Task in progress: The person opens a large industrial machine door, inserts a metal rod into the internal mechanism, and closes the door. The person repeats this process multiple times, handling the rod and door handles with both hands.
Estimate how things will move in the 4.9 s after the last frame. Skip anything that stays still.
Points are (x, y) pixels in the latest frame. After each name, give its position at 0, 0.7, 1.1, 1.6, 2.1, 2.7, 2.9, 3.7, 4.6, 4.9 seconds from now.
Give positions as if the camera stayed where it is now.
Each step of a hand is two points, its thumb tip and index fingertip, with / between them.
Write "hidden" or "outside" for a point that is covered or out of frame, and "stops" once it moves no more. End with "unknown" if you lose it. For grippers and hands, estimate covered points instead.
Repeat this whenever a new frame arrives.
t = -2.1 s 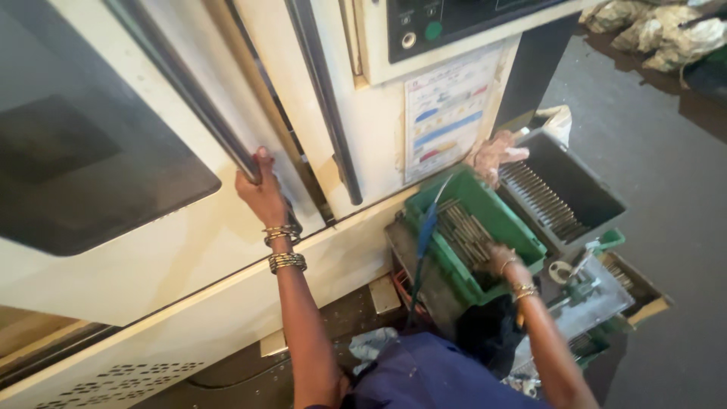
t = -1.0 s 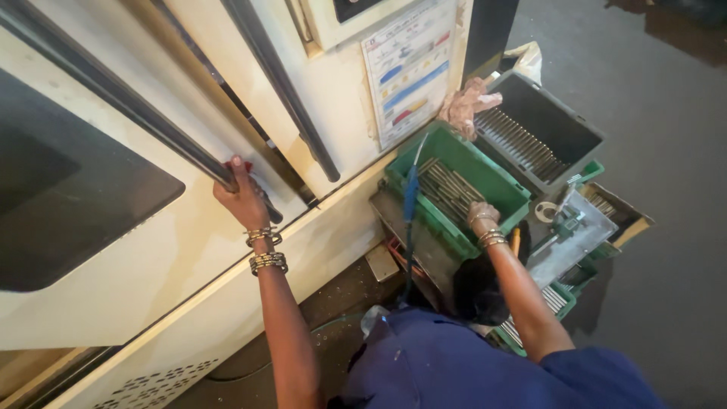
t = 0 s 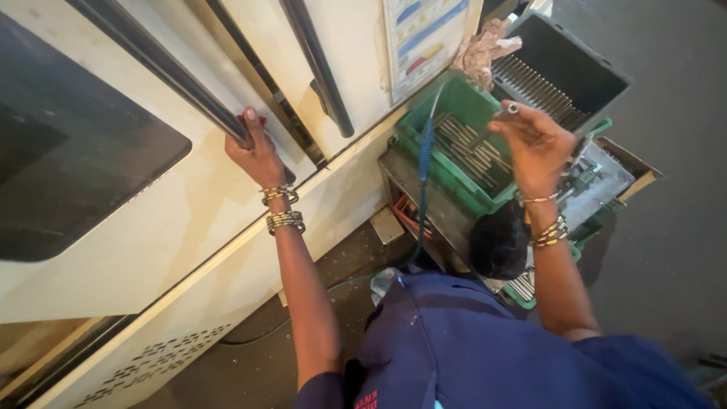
metal rod blank: (496, 125) (492, 123) (484, 137) (480, 176) (491, 163) stops
right hand: (499, 122)/(507, 102) (515, 118)/(502, 112) (486, 135)/(485, 129) (476, 173)/(480, 173) (488, 156)/(497, 157) (484, 156)/(492, 162) stops

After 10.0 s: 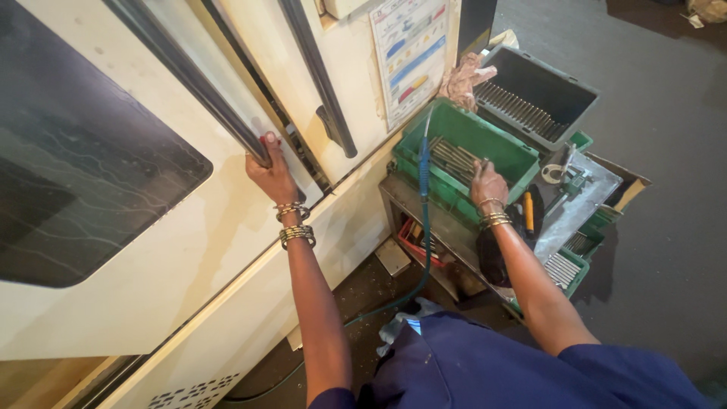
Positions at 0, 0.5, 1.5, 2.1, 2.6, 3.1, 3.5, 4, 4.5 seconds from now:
cream sliding machine door with window: (129, 166) (129, 166) (129, 166) (105, 150) (32, 127) outside outside outside outside
metal rod blank: (483, 168) (481, 169) (479, 168) (481, 182) (484, 171) (397, 183) (235, 153) (181, 84) (180, 96)
machined metal rod: hidden hidden hidden hidden hidden hidden (81, 100) (81, 100) (109, 54)
left hand: (270, 134)/(273, 141) (268, 134)/(272, 141) (267, 132)/(271, 141) (264, 134)/(268, 141) (221, 158)/(221, 167) (121, 208)/(122, 216) (64, 238)/(83, 243) (49, 239)/(71, 253) (48, 242)/(70, 255)
right hand: (476, 161)/(484, 168) (474, 161)/(484, 169) (472, 161)/(481, 166) (474, 171)/(483, 170) (479, 159)/(483, 163) (402, 158)/(395, 175) (233, 150)/(228, 156) (173, 66)/(173, 77) (172, 55)/(162, 70)

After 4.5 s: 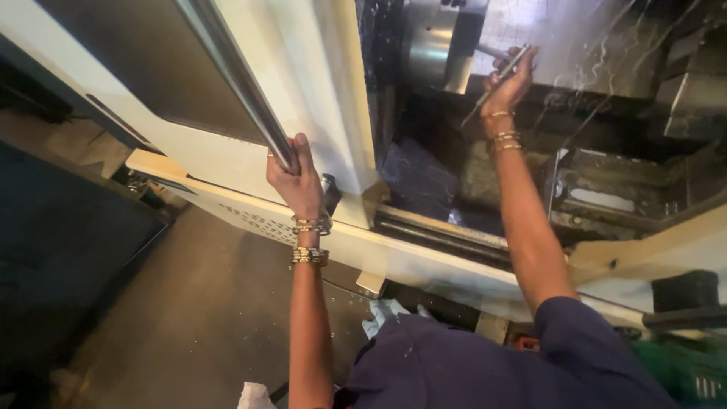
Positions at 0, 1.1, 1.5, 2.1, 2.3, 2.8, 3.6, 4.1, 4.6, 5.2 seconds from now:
cream sliding machine door with window: (210, 97) (213, 111) (216, 112) (210, 104) (212, 103) (218, 104) (215, 110) (217, 114) (214, 124) (217, 116)
metal rod blank: (496, 85) (498, 90) (496, 85) (510, 83) (516, 88) (493, 61) (491, 52) (480, 58) stops
machined metal rod: (494, 52) (489, 52) (490, 41) (530, 48) (532, 53) (518, 67) (551, 58) (507, 76) (500, 79) (496, 88)
left hand: (301, 134)/(301, 149) (290, 138)/(290, 155) (288, 130)/(289, 146) (289, 133)/(287, 149) (287, 132)/(285, 146) (293, 131)/(292, 146) (290, 136)/(288, 150) (288, 138)/(287, 155) (285, 138)/(286, 158) (292, 136)/(291, 149)
right hand: (537, 52)/(513, 53) (481, 80)/(503, 53) (482, 54)/(491, 47) (520, 48)/(512, 46) (531, 55)/(522, 48) (492, 69)/(500, 61) (518, 52)/(534, 49) (487, 63)/(497, 53) (479, 83)/(495, 53) (472, 92)/(496, 58)

